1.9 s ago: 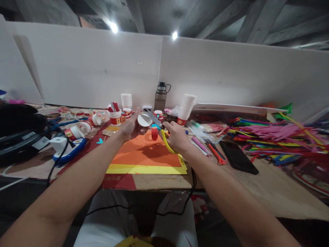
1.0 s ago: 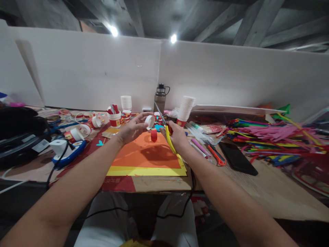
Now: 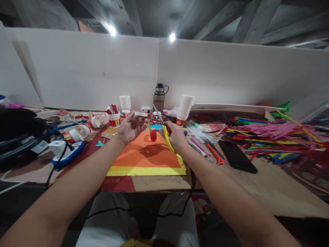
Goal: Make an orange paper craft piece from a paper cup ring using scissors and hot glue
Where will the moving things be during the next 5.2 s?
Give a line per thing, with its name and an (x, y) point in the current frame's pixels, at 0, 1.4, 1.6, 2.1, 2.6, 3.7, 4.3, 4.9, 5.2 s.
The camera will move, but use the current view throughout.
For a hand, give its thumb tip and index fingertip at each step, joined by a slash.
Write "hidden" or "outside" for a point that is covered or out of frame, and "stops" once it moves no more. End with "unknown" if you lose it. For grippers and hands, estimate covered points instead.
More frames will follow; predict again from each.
yellow-handled scissors: (165, 128) (165, 128) (165, 128) (166, 127) (167, 127) (170, 127) (168, 128) (158, 135) (164, 134)
white paper cup base: (141, 115) (148, 120) (148, 121) hidden hidden (117, 129) stops
left hand: (135, 112)/(146, 111) (149, 120)/(146, 117) (150, 120)/(147, 117) (129, 123)/(133, 121) (135, 128)/(134, 128) (149, 130)/(153, 127) (151, 132)/(154, 133) (153, 137)/(155, 137) (159, 137)/(159, 136)
right hand: (159, 129)/(162, 128) (158, 129)/(162, 126) (158, 129)/(162, 126) (160, 128)/(163, 125) (160, 127)/(164, 125) (163, 125)/(165, 126) (161, 128)/(163, 128) (158, 139)/(153, 133) (161, 139)/(160, 132)

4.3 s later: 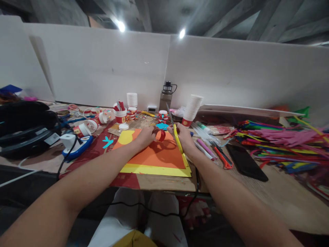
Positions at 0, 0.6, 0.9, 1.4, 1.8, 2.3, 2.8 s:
yellow-handled scissors: (175, 128) (164, 135) (170, 134) (173, 130) (173, 129) stops
left hand: (157, 131)/(160, 132) (158, 136)/(160, 136) (165, 137)/(164, 136) (169, 139)/(171, 130) (167, 137)/(168, 129) (161, 134)/(164, 128) (160, 134)/(163, 132)
right hand: (167, 128)/(169, 128) (164, 139)/(159, 132) (166, 138)/(165, 131) (169, 137)/(167, 129) (166, 134)/(167, 128) (166, 128)/(170, 126) (168, 132)/(174, 128)

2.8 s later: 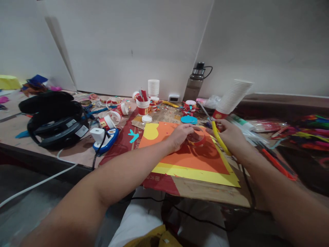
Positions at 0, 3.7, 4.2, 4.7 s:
red paper cup ring: (196, 136) hidden hidden (210, 160)
right hand: (205, 129)/(209, 124) (140, 124)/(135, 129) (136, 129)/(129, 130) (146, 119)/(143, 118)

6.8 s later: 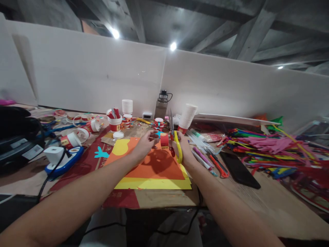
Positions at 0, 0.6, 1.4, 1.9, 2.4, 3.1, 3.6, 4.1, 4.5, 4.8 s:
yellow-handled scissors: (175, 134) (165, 139) (161, 143) stops
red paper cup ring: (163, 140) (145, 126) (144, 127) stops
left hand: (162, 138)/(159, 133) (149, 124)/(147, 123) (148, 125)/(147, 122) (147, 125)/(145, 121) (149, 125)/(146, 121) (149, 125)/(146, 126) (151, 126)/(146, 123) (151, 126)/(147, 124) (148, 124)/(145, 123) (151, 126)/(147, 126)
right hand: (168, 141)/(170, 134) (159, 143)/(162, 135) (158, 148)/(157, 144) (159, 147)/(156, 144) (160, 147)/(157, 146) (160, 148)/(158, 143) (162, 148)/(159, 145) (163, 147)/(160, 145) (161, 146)/(159, 141) (161, 146)/(159, 143)

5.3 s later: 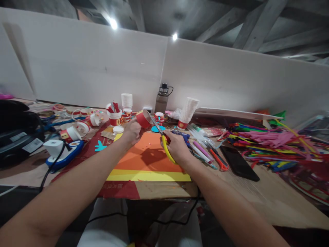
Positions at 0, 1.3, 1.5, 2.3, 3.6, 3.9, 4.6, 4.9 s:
left hand: (151, 120)/(149, 117) (148, 115)/(143, 114) (150, 116)/(145, 117) (148, 113)/(143, 115) (148, 114)/(144, 117) (148, 114)/(145, 116) (146, 112)/(143, 113) (149, 114)/(146, 116)

